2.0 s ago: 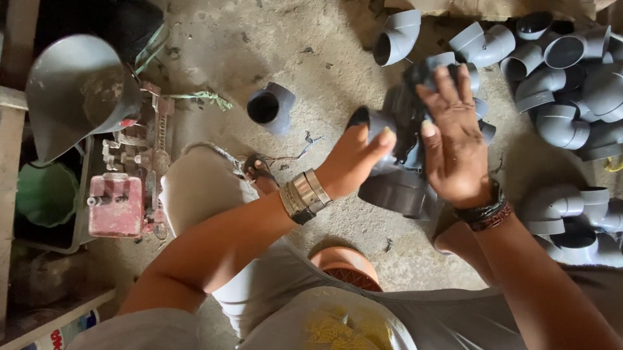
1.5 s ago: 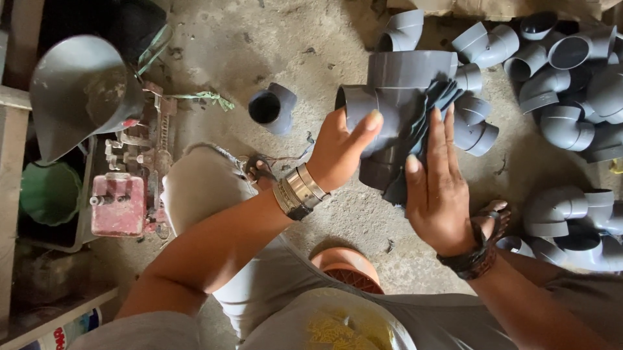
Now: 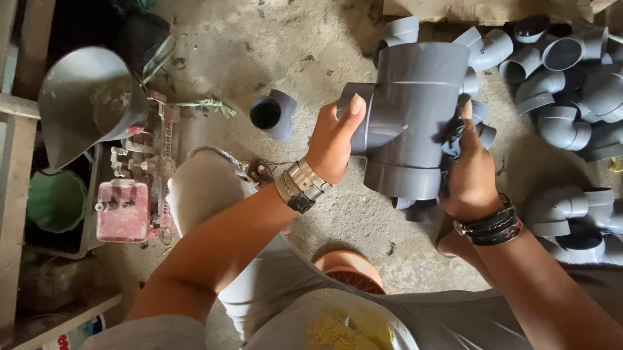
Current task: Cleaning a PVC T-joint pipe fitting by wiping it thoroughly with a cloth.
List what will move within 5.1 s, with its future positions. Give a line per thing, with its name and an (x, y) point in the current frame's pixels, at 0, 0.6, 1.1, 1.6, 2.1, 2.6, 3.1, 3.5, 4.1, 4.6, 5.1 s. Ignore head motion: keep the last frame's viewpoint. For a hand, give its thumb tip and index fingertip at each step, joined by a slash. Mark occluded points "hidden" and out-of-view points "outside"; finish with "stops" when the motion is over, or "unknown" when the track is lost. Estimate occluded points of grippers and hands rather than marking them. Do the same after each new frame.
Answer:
large gray PVC T-joint: (414, 120) (399, 126) (416, 146) (411, 123) (398, 98) (387, 103) (393, 110) (406, 118) (401, 126) (386, 102) (395, 165)
dark blue-gray cloth: (452, 146) (438, 96) (466, 95) (459, 136) (435, 179) (421, 127) (420, 134) (448, 141) (428, 129) (400, 120) (422, 110)
left hand: (355, 101)/(360, 121) (411, 142)/(394, 147) (383, 149)/(361, 168) (340, 108)/(340, 86) (332, 112)/(323, 78) (367, 98)/(366, 113) (370, 125)/(368, 137) (356, 129)/(353, 118) (386, 129)/(397, 120) (357, 88)/(387, 110) (388, 161)/(395, 177)
right hand: (447, 124)/(459, 111) (413, 127)/(454, 79) (481, 105)/(492, 72) (456, 91)/(443, 114) (430, 174)/(448, 113) (407, 133)/(435, 101) (411, 128)/(437, 91) (463, 103)/(456, 102) (435, 115)/(450, 91) (361, 171)/(365, 131) (377, 165)/(366, 124)

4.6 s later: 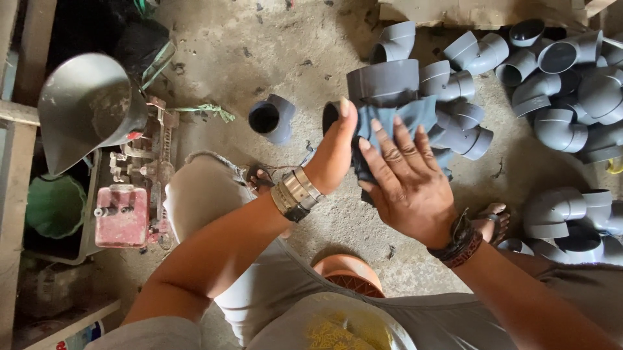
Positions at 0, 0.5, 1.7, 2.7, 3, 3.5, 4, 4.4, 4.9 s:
large gray PVC T-joint: (385, 107) (394, 169) (383, 113) (394, 167) (373, 144) (352, 126) (349, 116) (346, 132) (366, 143)
dark blue-gray cloth: (399, 124) (421, 115) (388, 133) (403, 107) (393, 116) (381, 125) (374, 127) (372, 126) (391, 134)
left hand: (356, 94)/(386, 114) (387, 166)/(395, 181) (350, 109)/(348, 88) (390, 145)/(406, 165) (382, 130)/(395, 133) (330, 101)/(332, 95) (322, 95)/(324, 87) (356, 124)/(372, 109) (391, 127)/(400, 118)
right hand: (361, 175)/(364, 136) (376, 169)/(366, 129) (382, 174)/(371, 139) (401, 112)/(409, 85) (396, 126)/(400, 96) (363, 156)/(370, 121) (361, 160)/(370, 121) (378, 131)/(379, 103) (397, 132)/(392, 115)

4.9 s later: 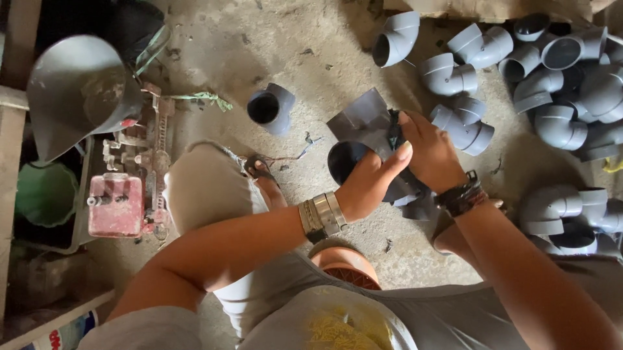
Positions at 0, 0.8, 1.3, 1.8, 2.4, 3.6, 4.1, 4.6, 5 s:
large gray PVC T-joint: (372, 138) (353, 111) (361, 127) (383, 128) (402, 122) (402, 166) (418, 156) (426, 149) (427, 117)
dark blue-gray cloth: (395, 128) (377, 125) (394, 117) (425, 153) (439, 170) (405, 109) (455, 109) (484, 133) (482, 129)
left hand: (400, 122)/(407, 113) (341, 81)/(338, 72) (393, 121)/(390, 110) (411, 150)/(394, 141) (376, 132)/(369, 125) (417, 130)/(411, 151) (394, 161)/(369, 177) (362, 136)/(364, 143) (350, 96)/(395, 87)
right hand: (401, 127)/(396, 109) (366, 156)/(371, 121) (399, 119)/(396, 100) (429, 150)/(429, 122) (438, 148)/(439, 122) (405, 122)/(394, 93) (484, 87)/(465, 65) (479, 106)/(489, 87) (478, 95)/(461, 84)

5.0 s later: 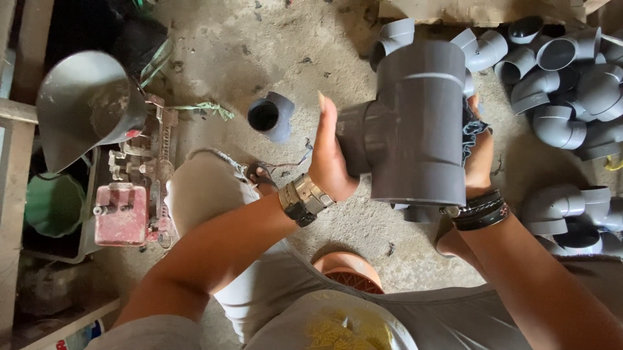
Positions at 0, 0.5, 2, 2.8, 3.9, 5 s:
large gray PVC T-joint: (414, 122) (392, 90) (379, 123) (402, 161) (387, 167) (419, 202)
dark blue-gray cloth: (471, 131) (438, 171) (406, 117) (429, 115) (405, 106) (487, 161)
left hand: (339, 103)/(382, 93) (289, 79)/(310, 62) (384, 127)/(381, 154) (423, 203)/(371, 185) (417, 223)/(374, 193) (389, 215)/(360, 200)
right hand: (466, 98)/(450, 88) (457, 98)/(435, 103) (401, 135)/(416, 94) (441, 96)/(430, 81) (390, 137)/(390, 117) (464, 160)/(441, 131)

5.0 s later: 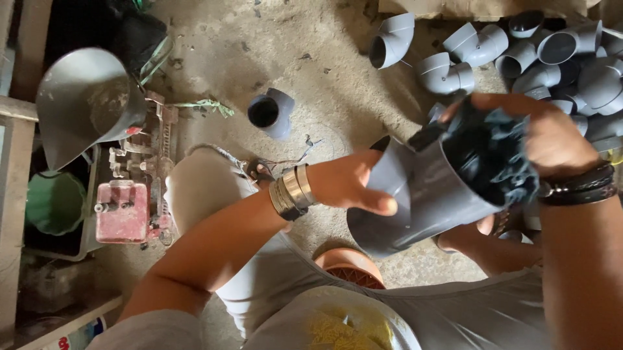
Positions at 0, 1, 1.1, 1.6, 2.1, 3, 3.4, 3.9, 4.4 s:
large gray PVC T-joint: (423, 194) (388, 128) (385, 130) (404, 135) (378, 109) (358, 103) (364, 94) (381, 87) (407, 94)
dark blue-gray cloth: (492, 154) (424, 80) (415, 85) (438, 114) (408, 112) (391, 120) (411, 105) (443, 102) (466, 94)
left hand: (394, 206)/(364, 192) (358, 104)/(364, 84) (360, 113)/(370, 92) (382, 115)/(381, 134) (363, 97)/(372, 102) (335, 111)/(333, 56) (344, 84)/(346, 63) (349, 90)/(354, 72) (390, 121)/(398, 107)
right hand: (468, 153)/(444, 124) (444, 124)/(430, 67) (407, 127)/(402, 89) (460, 89)/(456, 56) (404, 123)/(426, 80) (404, 152)/(384, 114) (430, 126)/(408, 87) (427, 106)/(437, 74) (501, 127)/(457, 75)

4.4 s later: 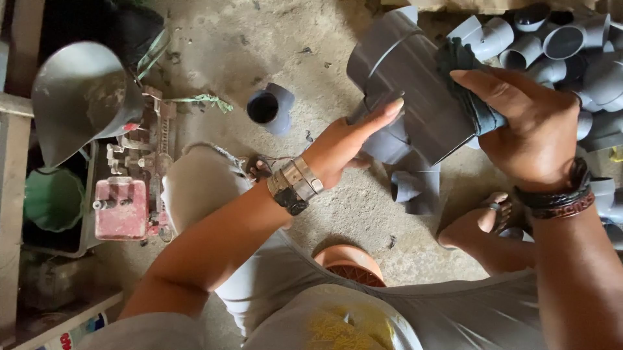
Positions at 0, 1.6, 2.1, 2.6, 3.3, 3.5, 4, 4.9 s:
large gray PVC T-joint: (411, 92) (399, 100) (404, 98) (386, 113) (392, 121) (393, 113) (462, 64) (406, 75)
dark blue-gray cloth: (472, 92) (452, 168) (503, 110) (445, 177) (455, 201) (470, 184) (483, 147) (442, 166)
left hand: (394, 120)/(401, 105) (364, 101)/(374, 99) (368, 103)/(374, 92) (351, 81)/(349, 79) (353, 122)/(328, 110) (360, 116)/(343, 83) (367, 85)/(371, 110) (370, 77)/(368, 60)
right hand: (507, 126)/(463, 72) (486, 90)/(481, 75) (495, 87)/(497, 136) (420, 196)/(417, 159) (426, 204)/(444, 225) (436, 171)/(442, 182) (452, 126)/(473, 116) (460, 122)/(447, 97)

